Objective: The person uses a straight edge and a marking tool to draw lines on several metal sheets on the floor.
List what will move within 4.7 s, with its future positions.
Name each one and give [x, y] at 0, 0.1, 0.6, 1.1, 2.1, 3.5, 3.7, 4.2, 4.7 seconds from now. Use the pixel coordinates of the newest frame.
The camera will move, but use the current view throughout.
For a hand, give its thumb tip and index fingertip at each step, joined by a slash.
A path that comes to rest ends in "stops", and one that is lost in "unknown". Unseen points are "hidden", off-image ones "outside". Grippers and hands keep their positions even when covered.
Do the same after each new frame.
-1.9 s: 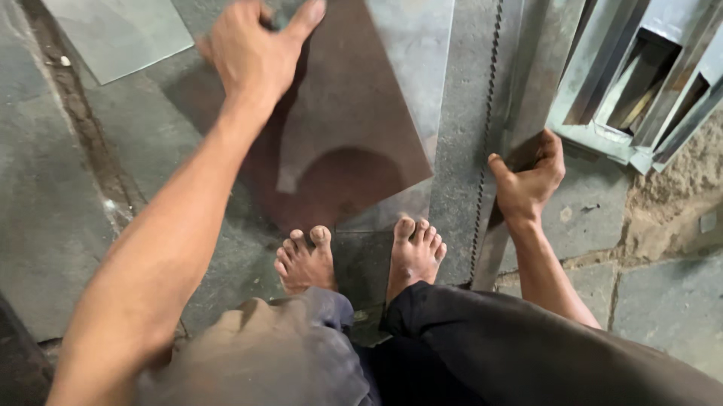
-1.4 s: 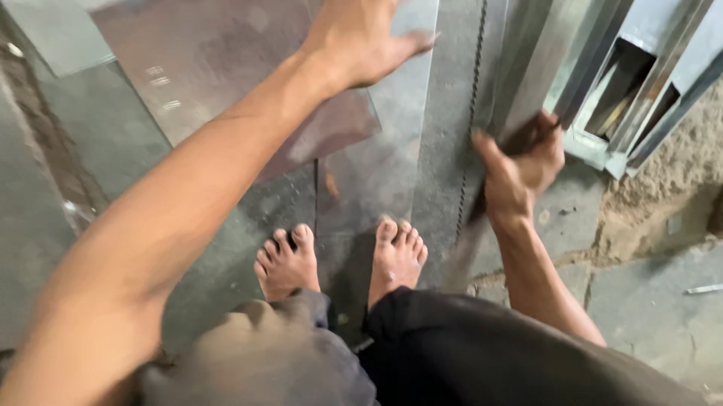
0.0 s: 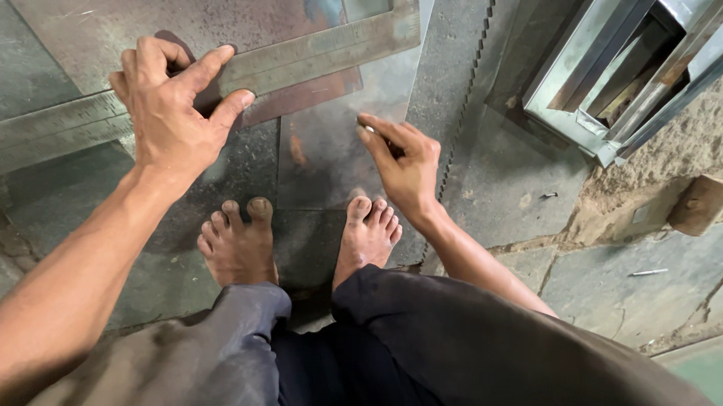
L-shaped steel square ruler: [124, 113] [127, 113] [130, 114] [121, 117] [120, 117] [53, 7] [44, 5] outside outside
small marking tool: [375, 133] [368, 112] [356, 79] hidden hidden outside outside outside [294, 68]
left hand: [248, 108]/[229, 63] [248, 108]/[232, 64] [250, 109]/[234, 64] [251, 103]/[238, 59] [252, 100]/[232, 53] [196, 21]/outside [197, 20]/outside [200, 10]/outside outside
right hand: [364, 135]/[367, 114] [362, 117]/[366, 99] [361, 88]/[363, 72] [350, 142]/[349, 137] [342, 190]/[342, 180] outside outside outside [306, 80]/[310, 70]

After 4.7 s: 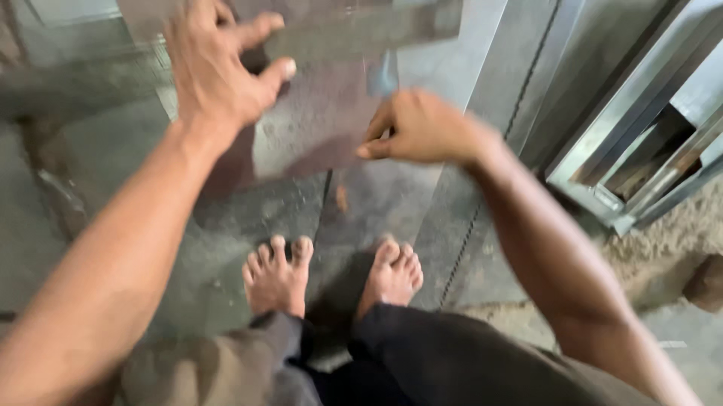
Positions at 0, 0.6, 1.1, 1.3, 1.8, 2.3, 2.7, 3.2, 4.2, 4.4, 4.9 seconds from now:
L-shaped steel square ruler: [169, 70] [146, 236] [168, 226] [163, 228] [164, 227] [148, 237] [163, 228] [170, 231] [185, 224] [183, 221] [179, 222]
small marking tool: [351, 132] [337, 189] [342, 195] [343, 195] [342, 195] [396, 112] hidden hidden hidden hidden hidden
left hand: [286, 69]/[275, 27] [228, 242]/[204, 204] [207, 234]/[168, 212] [209, 235]/[169, 212] [212, 234]/[170, 210] [335, 136]/[331, 53] [355, 154]/[337, 46] [322, 187]/[305, 122] [206, 236]/[164, 215] [207, 235]/[168, 211] [207, 228]/[170, 206]
right hand: [361, 144]/[364, 134] [339, 211]/[338, 173] [339, 207]/[341, 173] [339, 208]/[341, 173] [340, 206]/[342, 172] [394, 136]/[396, 100] [365, 57]/outside [379, 194]/[365, 166] [353, 203]/[359, 169] stops

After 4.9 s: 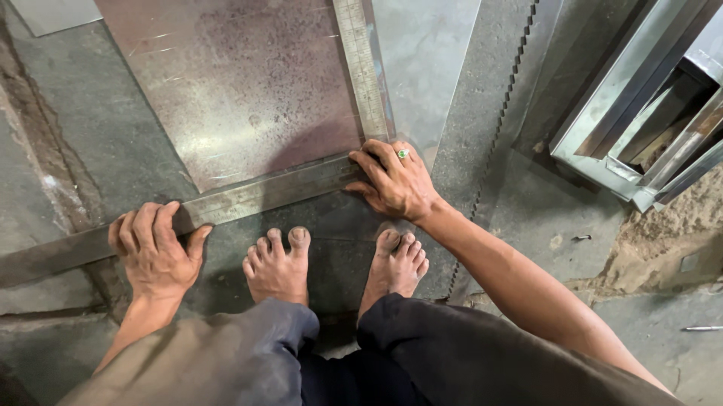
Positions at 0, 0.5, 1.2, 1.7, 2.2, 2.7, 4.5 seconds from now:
reddish-brown metal sheet: [243, 68] [243, 68] [243, 68] [243, 68] [243, 68] [286, 56] [311, 57]
L-shaped steel square ruler: [175, 218] [178, 221] [185, 214] [202, 208] [204, 224] [233, 216] hidden
small marking tool: hidden [411, 138] [366, 162] [333, 180] [352, 163] hidden [260, 97]
left hand: [210, 226]/[173, 206] [317, 172]/[290, 105] [365, 141]/[344, 31] [215, 105]/[134, 68] [270, 121]/[240, 86] [234, 110]/[192, 95] unknown
right hand: [351, 189]/[354, 152] [411, 150]/[408, 127] [400, 151]/[383, 100] [363, 187]/[347, 154] [382, 191]/[375, 152] [379, 203]/[409, 152] [223, 73]/[210, 39]

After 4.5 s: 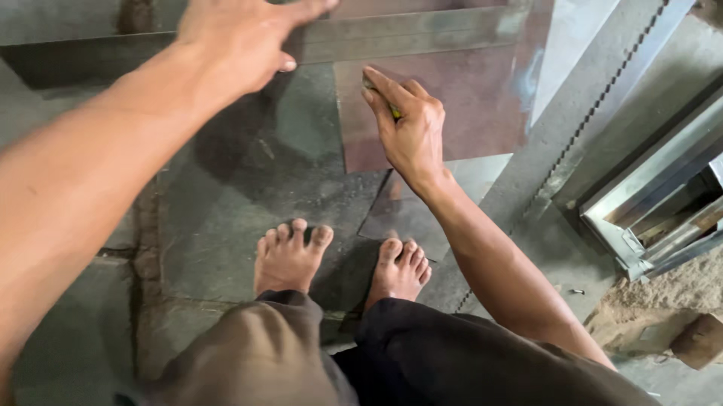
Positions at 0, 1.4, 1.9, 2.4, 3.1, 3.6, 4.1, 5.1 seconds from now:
L-shaped steel square ruler: hidden [284, 44] [284, 95] [285, 136] [312, 136] [305, 137] [308, 139] [143, 232]
small marking tool: [382, 99] hidden hidden [449, 110] [400, 167] [370, 155] [359, 156] [332, 207]
right hand: [358, 68]/[359, 36] [333, 102]/[338, 92] [422, 104]/[466, 52] [417, 140]/[458, 99] [397, 161]/[402, 137] [370, 160]/[372, 149] [361, 165]/[362, 154] [340, 214]/[335, 176]

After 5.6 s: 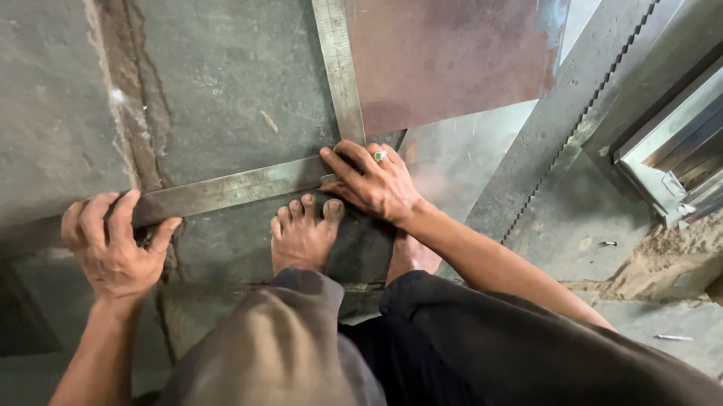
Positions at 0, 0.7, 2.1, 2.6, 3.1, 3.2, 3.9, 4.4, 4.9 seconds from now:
L-shaped steel square ruler: [147, 209] [148, 210] [153, 205] [150, 208] [164, 201] [165, 203] [173, 198] [165, 197] [183, 196]
small marking tool: [331, 178] [333, 185] hidden hidden hidden hidden hidden [347, 152] [409, 127]
left hand: [178, 220]/[132, 195] [185, 227]/[137, 205] [322, 87]/outside [341, 119]/outside [226, 205]/[190, 177] [227, 203]/[192, 177] [232, 203]/[197, 178] [252, 195]/[209, 151] [319, 90]/outside
right hand: [328, 188]/[326, 151] [332, 192]/[330, 155] [356, 95]/[360, 36] [388, 168]/[370, 120] [334, 182]/[330, 146] [337, 180]/[335, 145] [339, 181]/[338, 146] [361, 160]/[356, 124] [359, 61]/outside

